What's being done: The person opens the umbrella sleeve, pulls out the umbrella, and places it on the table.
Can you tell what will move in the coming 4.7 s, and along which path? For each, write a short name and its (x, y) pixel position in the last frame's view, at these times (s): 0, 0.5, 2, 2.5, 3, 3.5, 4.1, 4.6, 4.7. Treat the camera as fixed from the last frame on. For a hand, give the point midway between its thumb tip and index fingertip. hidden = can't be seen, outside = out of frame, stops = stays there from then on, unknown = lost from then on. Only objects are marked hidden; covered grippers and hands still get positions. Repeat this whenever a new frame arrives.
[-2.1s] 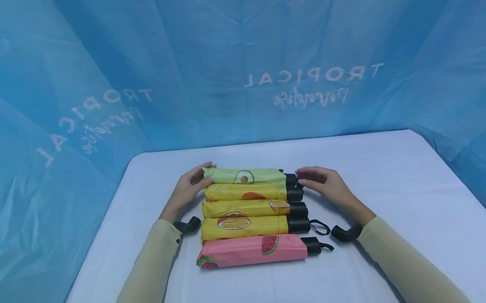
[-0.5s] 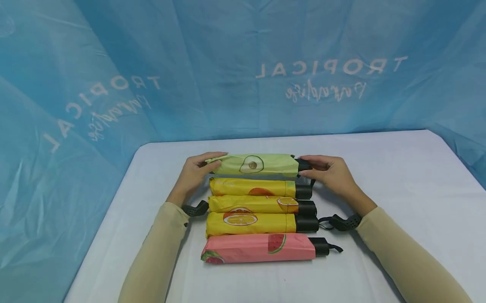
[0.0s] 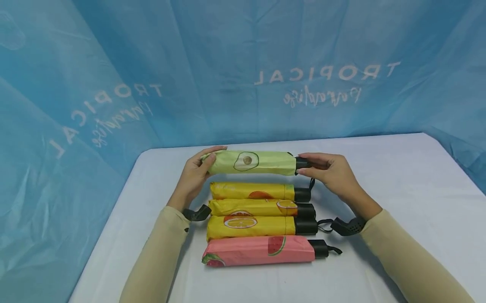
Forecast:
green avocado-print umbrella sleeve: (249, 163) (252, 167) (250, 168) (248, 163) (244, 164) (239, 165) (235, 164) stops
black folded umbrella with yellow tip: (301, 163) (306, 163) (308, 165) (308, 161) (308, 160) (308, 159) (311, 157) (320, 152) (322, 151)
left hand: (214, 152) (223, 166) (223, 166) (219, 163) (216, 162) (211, 161) (207, 161) stops
right hand: (293, 164) (297, 161) (299, 164) (306, 160) (312, 159) (320, 156) (334, 152) (352, 147) (355, 147)

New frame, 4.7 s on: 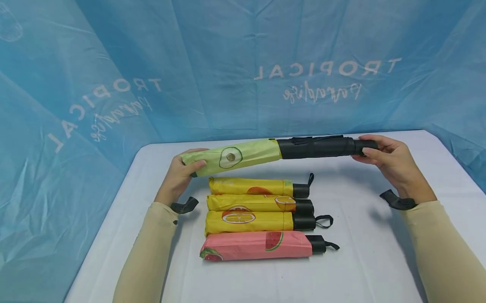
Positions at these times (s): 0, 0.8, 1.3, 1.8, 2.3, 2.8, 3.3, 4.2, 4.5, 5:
green avocado-print umbrella sleeve: (232, 157) (236, 166) (239, 167) (241, 160) (240, 159) (241, 154) stops
black folded umbrella with yellow tip: (321, 147) (338, 152) (336, 158) (334, 157) (334, 160) stops
black folded umbrella with yellow patterned tip: (301, 191) (301, 191) (301, 191) (301, 191) (301, 191) (301, 191) (301, 191) (300, 186) (301, 184) (302, 181)
left hand: (203, 156) (210, 161) (214, 159) (216, 152) (211, 152) (199, 149) (206, 153) (227, 178) stops
right hand: (354, 144) (373, 149) (370, 154) (366, 156) (366, 158) (368, 149) (327, 152) (289, 185) (288, 184) (290, 180)

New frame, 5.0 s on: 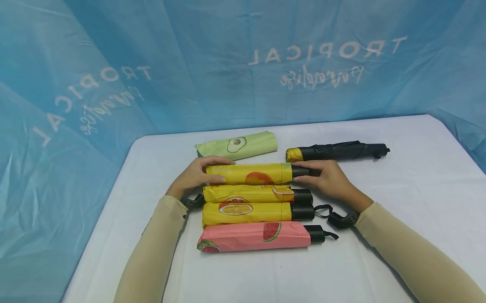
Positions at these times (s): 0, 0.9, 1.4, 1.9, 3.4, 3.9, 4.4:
yellow mango-print umbrella sleeve: (249, 173) (248, 165) (248, 165) (245, 163) (234, 164) (233, 165) (230, 162)
black folded umbrella with yellow patterned tip: (301, 172) (303, 166) (304, 167) (303, 166) (300, 165) (303, 166) (311, 162)
left hand: (223, 170) (220, 161) (221, 159) (219, 158) (209, 160) stops
right hand: (288, 172) (291, 166) (292, 165) (297, 163) (315, 161) (322, 161) (337, 158)

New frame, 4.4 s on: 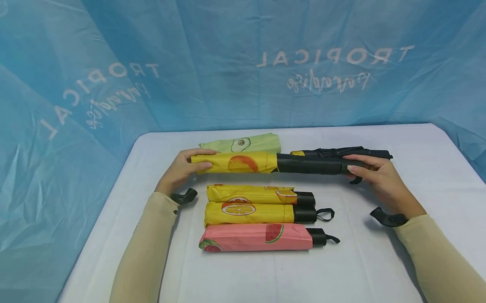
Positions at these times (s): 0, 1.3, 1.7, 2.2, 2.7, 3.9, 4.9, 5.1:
black folded umbrella with yellow patterned tip: (314, 165) (340, 171) (341, 166) (342, 167) (342, 166) (342, 171) stops
left hand: (210, 159) (209, 162) (211, 163) (210, 162) (212, 162) (213, 183) (223, 190) (224, 189)
right hand: (341, 162) (372, 166) (373, 164) (373, 163) (376, 160) (300, 196) (294, 194) (293, 193)

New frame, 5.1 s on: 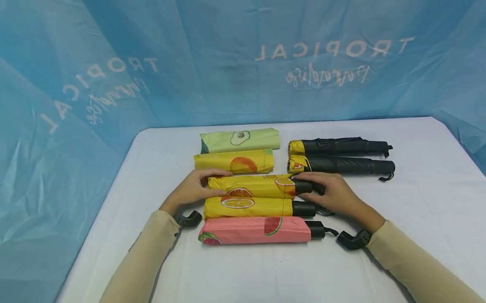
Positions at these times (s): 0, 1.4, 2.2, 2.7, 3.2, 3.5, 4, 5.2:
yellow orange-print umbrella sleeve: (251, 186) (249, 183) (249, 180) (246, 179) (245, 180) (244, 180) (243, 178) (238, 179)
black folded umbrella with yellow tip: (304, 187) (304, 184) (308, 181) (307, 179) (310, 181) (313, 182) (316, 181) (331, 181)
left hand: (224, 184) (221, 181) (219, 178) (216, 177) (216, 177) (215, 176) (215, 176) (208, 175)
right hand: (292, 187) (294, 183) (299, 180) (307, 177) (319, 178) (325, 179) (337, 179) (366, 180)

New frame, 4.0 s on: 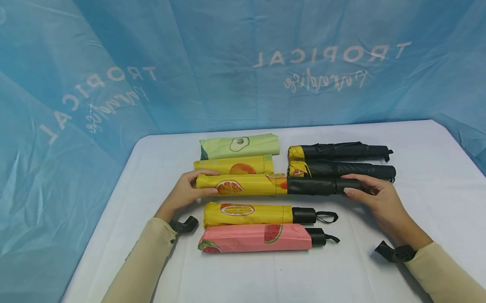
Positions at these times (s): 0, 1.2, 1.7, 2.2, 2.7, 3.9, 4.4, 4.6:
yellow orange-print umbrella sleeve: (242, 184) (237, 185) (231, 185) (227, 185) (229, 187) stops
black folded umbrella with yellow tip: (316, 186) (332, 186) (342, 186) (349, 188) (349, 189) (343, 192) stops
left hand: (214, 182) (207, 182) (203, 181) (200, 182) (201, 183) (188, 175) (207, 189) (209, 189)
right hand: (338, 184) (367, 185) (381, 184) (387, 184) (385, 185) (394, 178) (371, 190) (333, 200)

